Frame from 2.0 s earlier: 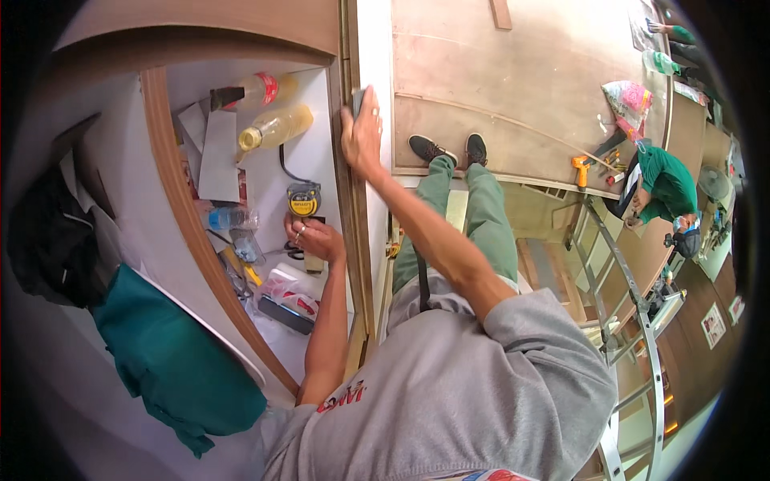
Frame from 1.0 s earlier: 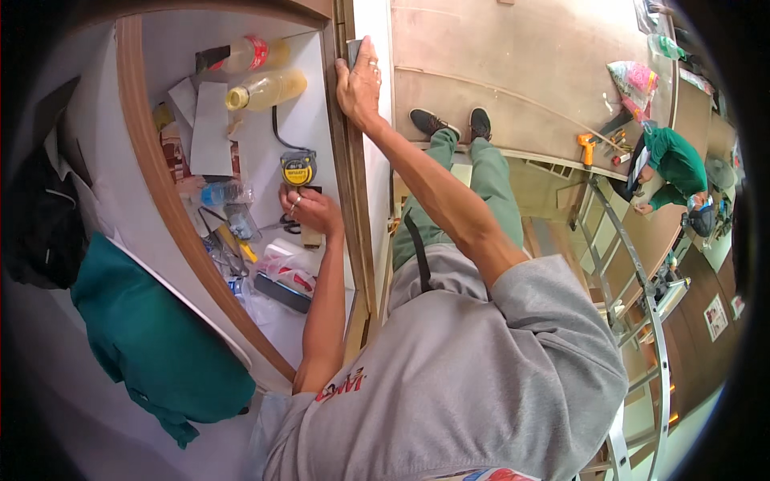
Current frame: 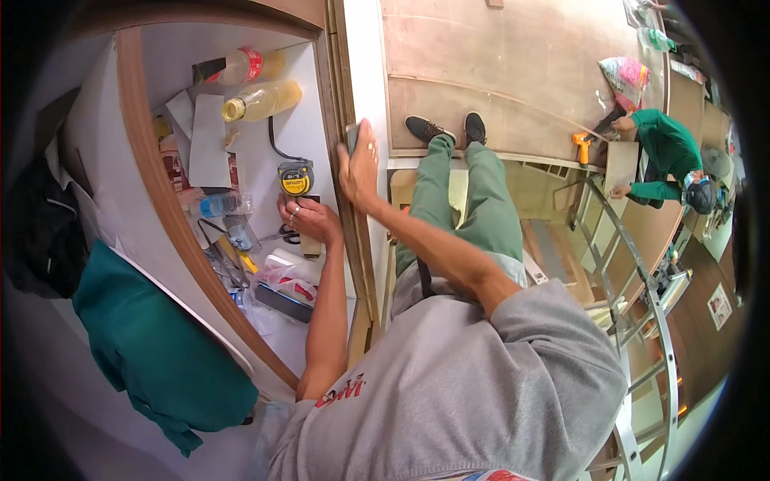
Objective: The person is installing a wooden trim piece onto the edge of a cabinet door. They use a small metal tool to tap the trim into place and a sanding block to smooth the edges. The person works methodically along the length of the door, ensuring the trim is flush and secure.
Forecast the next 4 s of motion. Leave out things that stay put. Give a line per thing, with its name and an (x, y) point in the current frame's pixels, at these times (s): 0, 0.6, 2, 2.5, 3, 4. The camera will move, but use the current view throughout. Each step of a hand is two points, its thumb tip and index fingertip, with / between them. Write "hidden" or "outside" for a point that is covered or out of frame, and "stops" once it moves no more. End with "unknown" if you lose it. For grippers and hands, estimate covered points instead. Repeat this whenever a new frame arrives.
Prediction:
dark gray sanding block: (353, 137) (352, 7) outside outside (488, 42) (545, 62)
left hand: (299, 198)/(293, 197) (300, 192)/(295, 192) (305, 200)/(297, 196) (301, 193)/(292, 190) (298, 190)/(289, 190) (357, 32)/(350, 21)
right hand: (342, 147)/(367, 122) (338, 23)/(361, 8) outside outside/(395, 4) (480, 39)/(478, 41) (539, 58)/(535, 61)

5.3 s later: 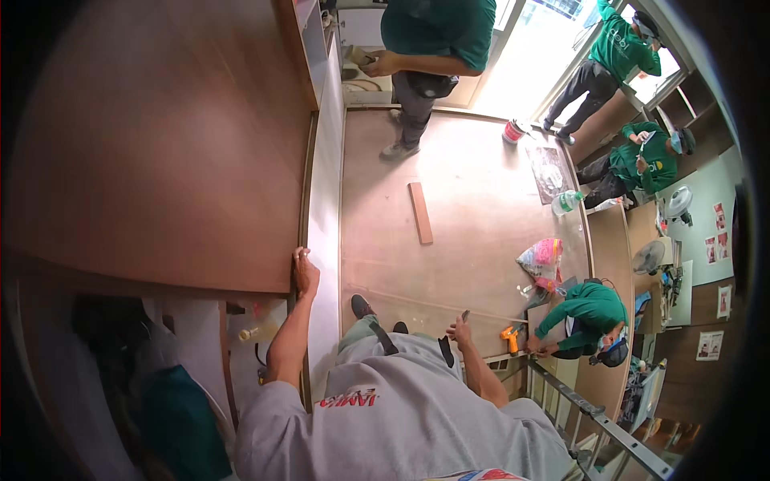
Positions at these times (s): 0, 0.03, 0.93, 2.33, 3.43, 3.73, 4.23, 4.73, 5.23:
dark gray sanding block: (464, 317) (468, 320) (380, 284) (311, 236) (317, 230) (318, 236) (320, 264) (309, 248) (312, 201)
left hand: (309, 258)/(309, 250) (309, 257)/(309, 249) (293, 318)/(293, 310) (295, 322)/(296, 315) (295, 320)/(296, 313) (297, 321)/(297, 314) (296, 321)/(296, 315) (299, 325)/(298, 317) (300, 327)/(299, 319)
right hand: (458, 315)/(458, 318) (462, 318)/(460, 321) (373, 287)/(377, 277) (303, 237)/(319, 230) (315, 225)/(312, 225) (317, 231)/(317, 227) (313, 265)/(324, 255) (300, 249)/(318, 240) (305, 202)/(316, 199)

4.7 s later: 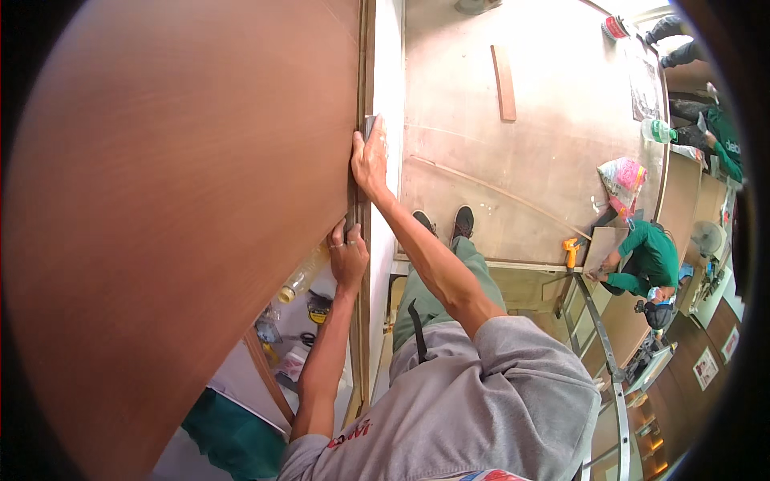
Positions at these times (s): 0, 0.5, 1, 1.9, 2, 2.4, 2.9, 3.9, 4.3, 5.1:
dark gray sanding block: (371, 127) (373, 58) (383, 52) (382, 30) (379, 41) (373, 60) (378, 36) (376, 91) (375, 101) (364, 161)
right hand: (357, 131)/(383, 115) (361, 60)/(379, 54) (370, 54)/(392, 42) (370, 32)/(387, 27) (365, 43)/(387, 32) (361, 63)/(386, 51) (368, 35)/(381, 34) (364, 95)/(387, 85) (363, 107)/(387, 94) (352, 169)/(379, 150)

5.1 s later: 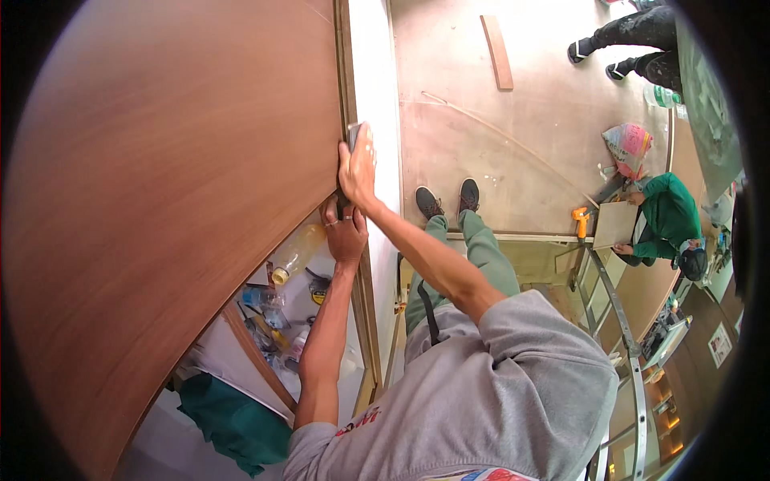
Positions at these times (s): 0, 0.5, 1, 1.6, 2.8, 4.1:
dark gray sanding block: (354, 136) (357, 113) (378, 83) (365, 147) (352, 32) outside
left hand: (356, 209)/(351, 201) (355, 206)/(350, 197) (354, 207)/(350, 202) (358, 202)/(353, 197) (357, 226)/(354, 215) (360, 232)/(357, 220)
right hand: (342, 144)/(368, 123) (346, 119)/(370, 102) (371, 79)/(374, 79) (363, 142)/(359, 126) (340, 37)/(363, 24) outside

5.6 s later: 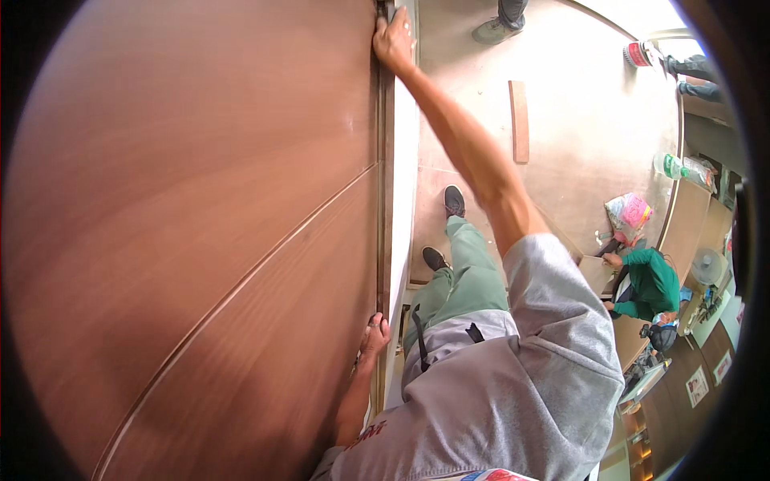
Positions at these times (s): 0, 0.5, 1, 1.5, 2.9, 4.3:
dark gray sanding block: (387, 12) (406, 9) (442, 224) (403, 268) (370, 358) (332, 356)
left hand: (385, 323)/(379, 314) (384, 318)/(379, 310) (386, 309)/(381, 304) (397, 318)/(390, 309) (365, 358)/(356, 346) (363, 381)/(353, 373)
right hand: (378, 20)/(406, 9) (401, 11)/(413, 2) (448, 210)/(435, 204) (411, 252)/(390, 241) (388, 252)/(398, 220) (453, 261)/(454, 247)

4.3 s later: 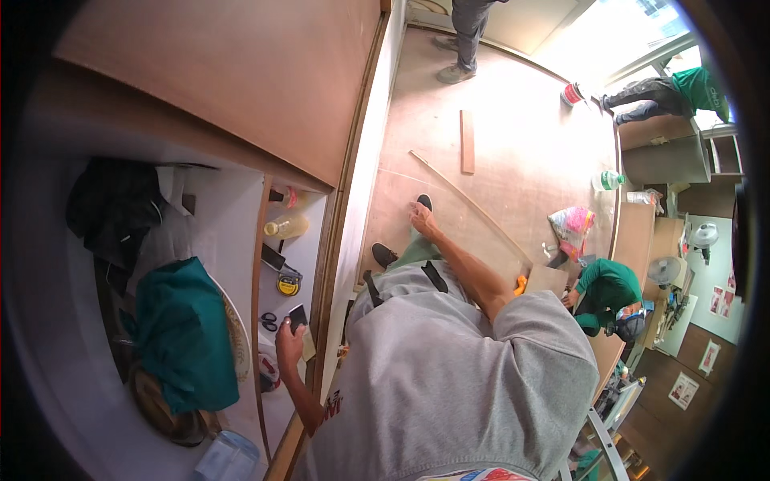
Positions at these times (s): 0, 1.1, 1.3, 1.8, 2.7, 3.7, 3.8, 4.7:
flat metal blade with taped handle: (301, 331) (452, 138) (442, 133) (384, 167) (284, 303) stops
left hand: (300, 321)/(290, 315) (441, 152)/(425, 140) (443, 164)/(426, 135) (406, 195)/(375, 176) (302, 304)/(281, 302) (384, 231)/(373, 209) (416, 207)/(412, 176) (505, 87)/(488, 55)
right hand: (409, 212)/(411, 203) (457, 122)/(455, 130) (451, 116)/(449, 122) (408, 116)/(401, 124) (393, 141)/(384, 134) (360, 229)/(336, 221) (363, 186)/(330, 214) (452, 103)/(426, 84)

